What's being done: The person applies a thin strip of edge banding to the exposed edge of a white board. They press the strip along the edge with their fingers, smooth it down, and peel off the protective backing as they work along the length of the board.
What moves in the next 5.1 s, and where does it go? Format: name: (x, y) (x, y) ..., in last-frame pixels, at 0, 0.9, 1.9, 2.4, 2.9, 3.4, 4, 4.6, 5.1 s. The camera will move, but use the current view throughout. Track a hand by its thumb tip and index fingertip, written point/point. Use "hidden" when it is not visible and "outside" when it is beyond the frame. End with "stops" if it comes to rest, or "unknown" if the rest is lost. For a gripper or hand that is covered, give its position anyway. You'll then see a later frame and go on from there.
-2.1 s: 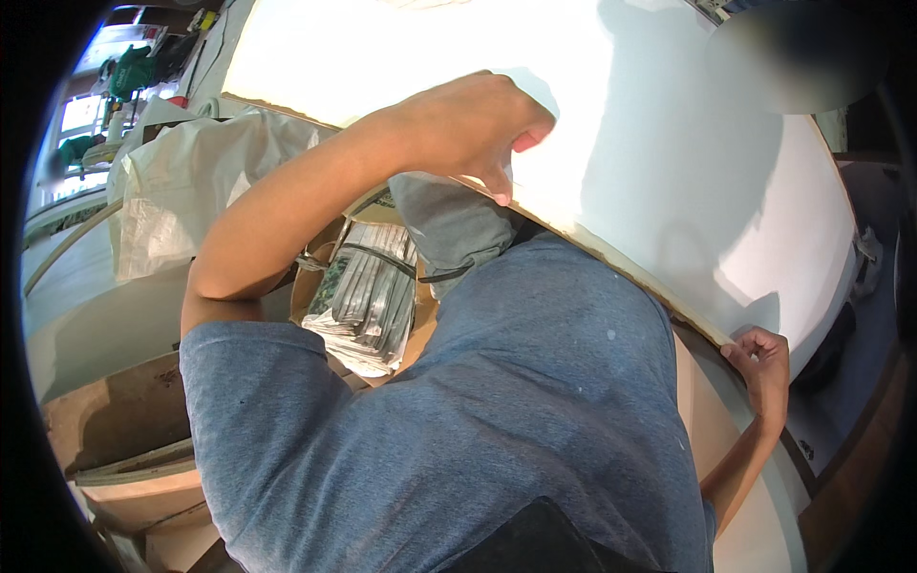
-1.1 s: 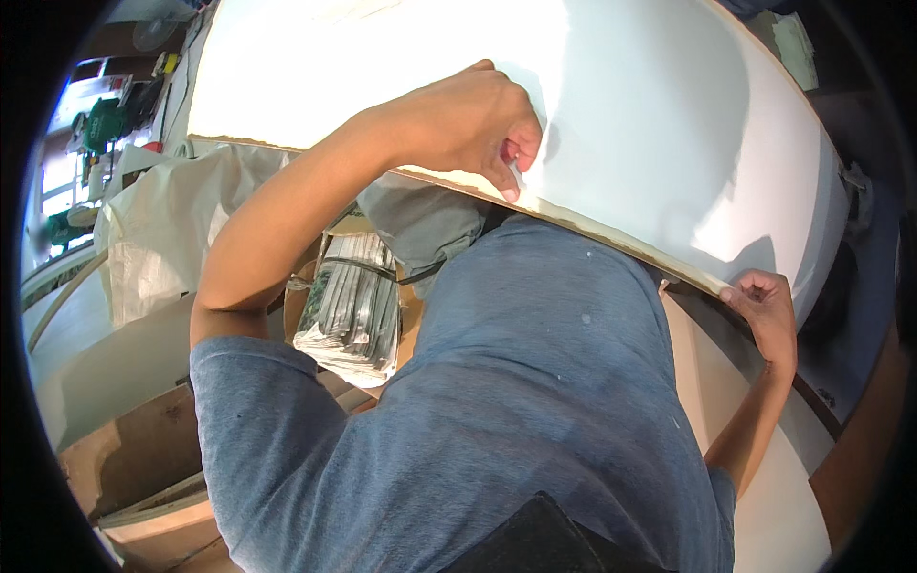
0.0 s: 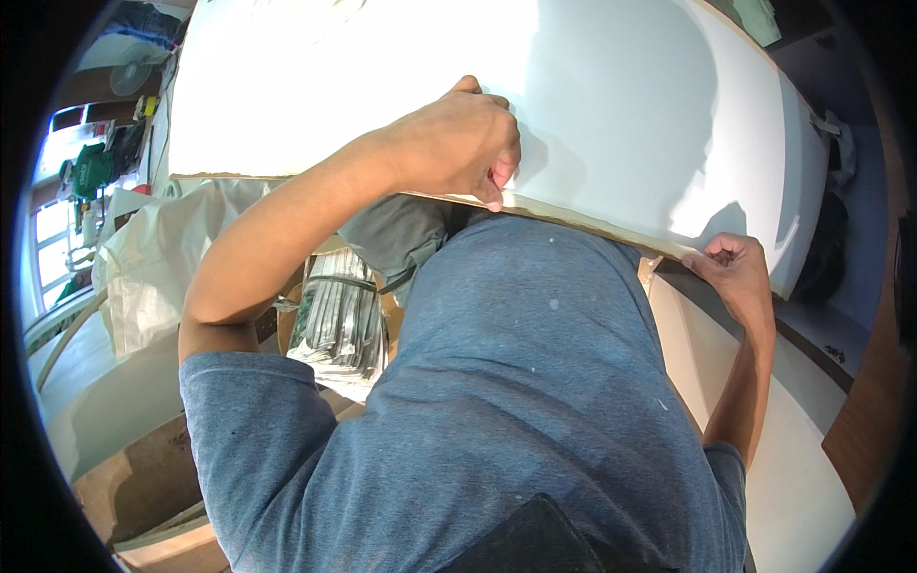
long cream edge strip: (502, 203) (494, 204) (543, 216) (550, 216) (554, 215) (552, 216) (539, 215) (487, 208) (496, 220)
left hand: (492, 204)/(487, 181) (457, 198)/(429, 168) (564, 228)/(571, 208) (573, 219)/(568, 206) (574, 222)/(569, 207) (573, 221)/(569, 205) (460, 200)/(436, 163) outside outside
right hand: (691, 258)/(700, 266) (689, 259)/(701, 266) (678, 262)/(695, 274) (673, 253)/(697, 268) (671, 253)/(695, 267) (668, 250)/(692, 265) (669, 250)/(690, 263) (674, 248)/(697, 265) (678, 263)/(692, 264)

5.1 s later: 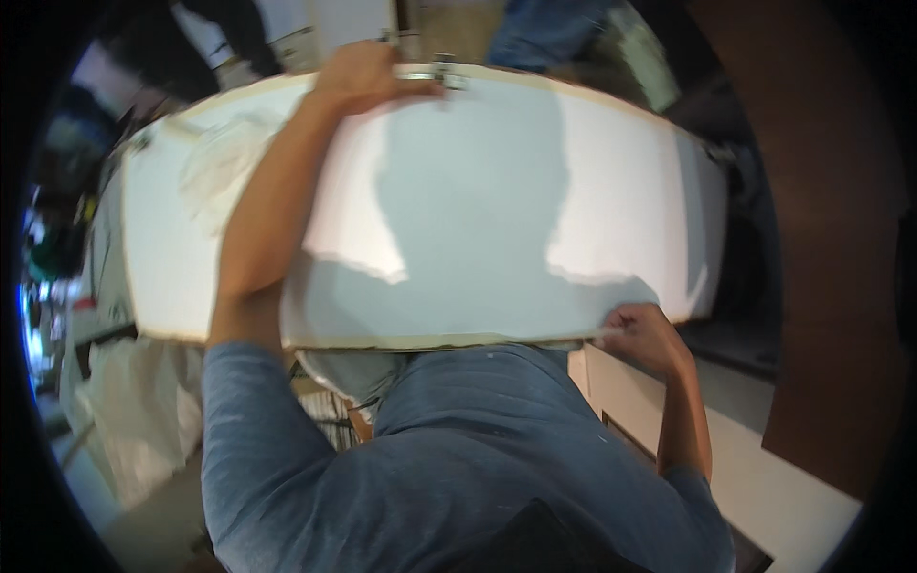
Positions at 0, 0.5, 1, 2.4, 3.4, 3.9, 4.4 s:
white board with metal hinges: (437, 208) (453, 197) (478, 193) (511, 201) stops
long cream edge strip: (437, 341) (464, 333) (476, 331) (510, 334) (525, 341) (523, 337) (494, 343)
left hand: (439, 91)/(383, 72) (369, 95)/(340, 77) (354, 88)/(325, 78) (585, 338)/(560, 341) (585, 349)/(555, 340) (577, 349)/(552, 345) (584, 358)/(560, 355)
right hand: (600, 339)/(612, 334) (571, 342)/(585, 332) (564, 314)/(585, 331) (678, 299)/(667, 288) (661, 343)/(660, 340) (690, 313)/(692, 275) (701, 292)/(706, 309)

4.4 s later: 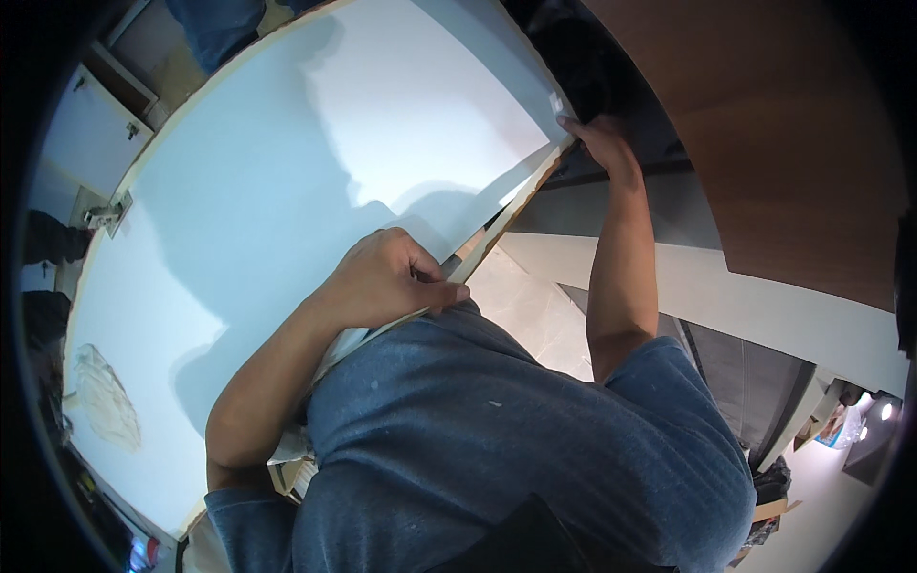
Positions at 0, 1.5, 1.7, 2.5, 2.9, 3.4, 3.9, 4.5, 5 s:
long cream edge strip: (380, 328) (391, 283) (374, 281) (386, 278) (345, 326) (350, 313) (354, 321) (350, 325) (347, 327)
left hand: (457, 295)/(432, 307) (438, 257)/(418, 276) (417, 254)/(402, 270) (428, 246)/(389, 268) (448, 246)/(403, 262) (453, 254)/(407, 234) (334, 352)/(328, 319) (335, 346)/(327, 330) (330, 343)/(328, 329)
right hand: (563, 121)/(583, 134) (613, 86)/(594, 88) (601, 92)/(591, 89) (652, 73)/(658, 69) (684, 65)/(697, 47) (665, 93)/(671, 75) (675, 91)/(681, 79) (641, 95)/(643, 85) (633, 89)/(637, 77)

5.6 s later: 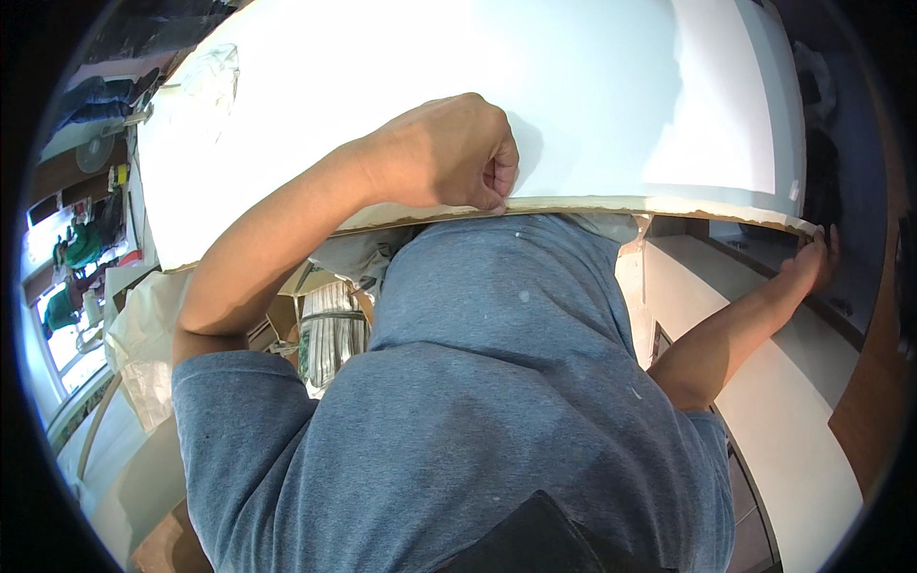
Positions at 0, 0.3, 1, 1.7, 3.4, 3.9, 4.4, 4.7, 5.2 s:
left hand: (490, 206)/(486, 196) (501, 207)/(488, 195) (525, 203)/(490, 178) (581, 196)/(560, 167) (593, 199)/(584, 187) stops
right hand: (818, 224)/(825, 222) (816, 223)/(824, 222) (809, 221)/(819, 219) (804, 217)/(815, 216) (837, 229)/(848, 234) (830, 228)/(842, 235) (822, 223)/(835, 230) stops

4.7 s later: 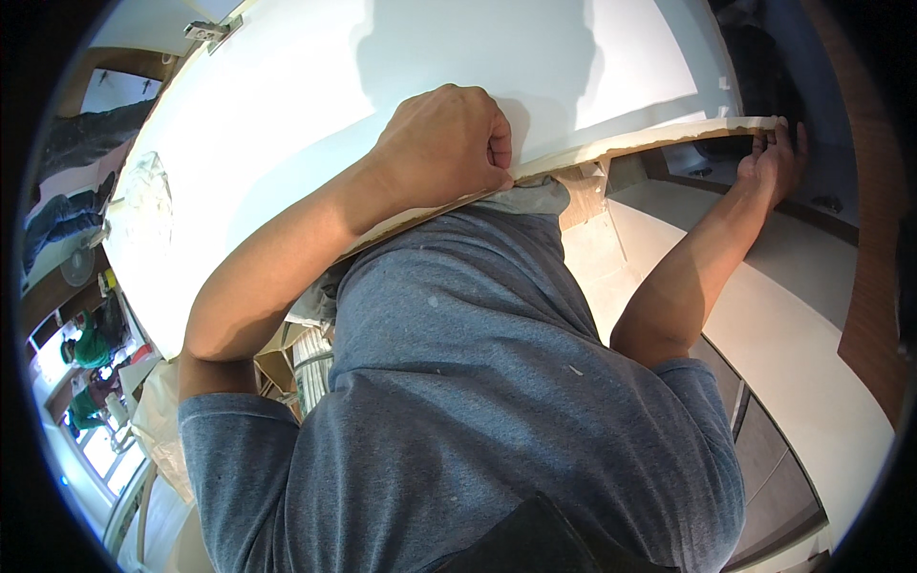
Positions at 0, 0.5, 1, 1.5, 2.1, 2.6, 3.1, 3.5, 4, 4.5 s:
long cream edge strip: (420, 213) (419, 215) (416, 216) (401, 227) (407, 222) (424, 212) (446, 197) stops
left hand: (502, 182)/(490, 168) (503, 182)/(490, 168) (457, 197)/(416, 185) (332, 251)/(297, 268) (295, 269)/(259, 280) (470, 184)/(459, 152) (550, 160)/(547, 142) stops
right hand: (776, 119)/(794, 125) (776, 118)/(794, 123) (768, 116)/(788, 120) (774, 115)/(787, 114) (762, 114)/(776, 114) (759, 105)/(782, 112) (753, 109)/(773, 117) (751, 110)/(768, 118) (771, 127)/(794, 135) (768, 126)/(791, 136)

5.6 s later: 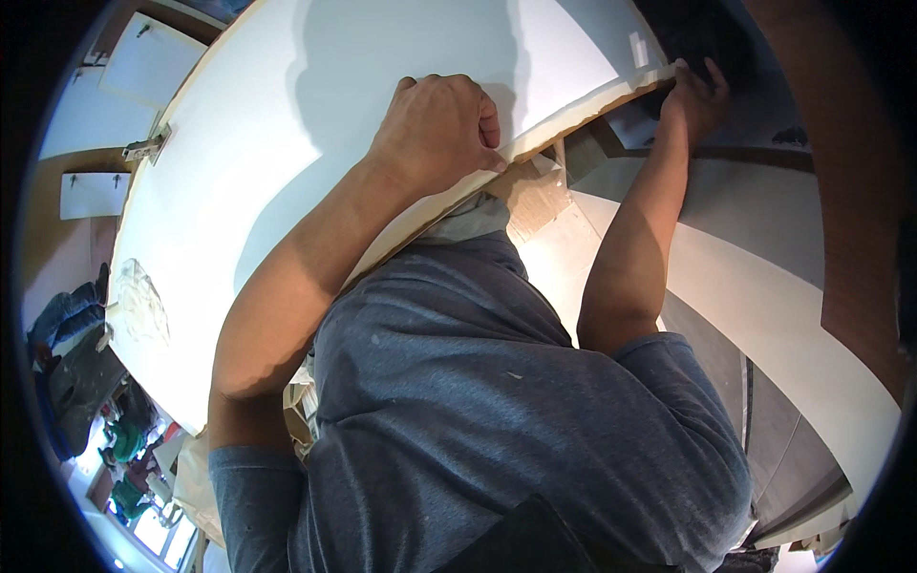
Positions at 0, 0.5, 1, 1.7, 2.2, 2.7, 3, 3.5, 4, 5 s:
long cream edge strip: (398, 231) (399, 232) (400, 232) (399, 229) (402, 234) (405, 235) (408, 232) (411, 225) (410, 226) (413, 213)
left hand: (496, 159)/(480, 140) (501, 161)/(483, 150) (507, 160)/(488, 154) (511, 165)/(500, 145) (508, 158)/(500, 151) (510, 155)/(499, 152) (512, 146)/(494, 148) (513, 145)/(491, 148) (512, 152)/(494, 149) (564, 117)/(548, 103)
right hand: (675, 61)/(703, 63) (696, 60)/(727, 66) (705, 64)/(731, 72) (709, 65)/(740, 73) (697, 63)/(727, 69) (691, 66)/(725, 71) (678, 59)/(707, 62) (662, 55)/(693, 55) (657, 58)/(689, 57) (664, 59)/(672, 63)

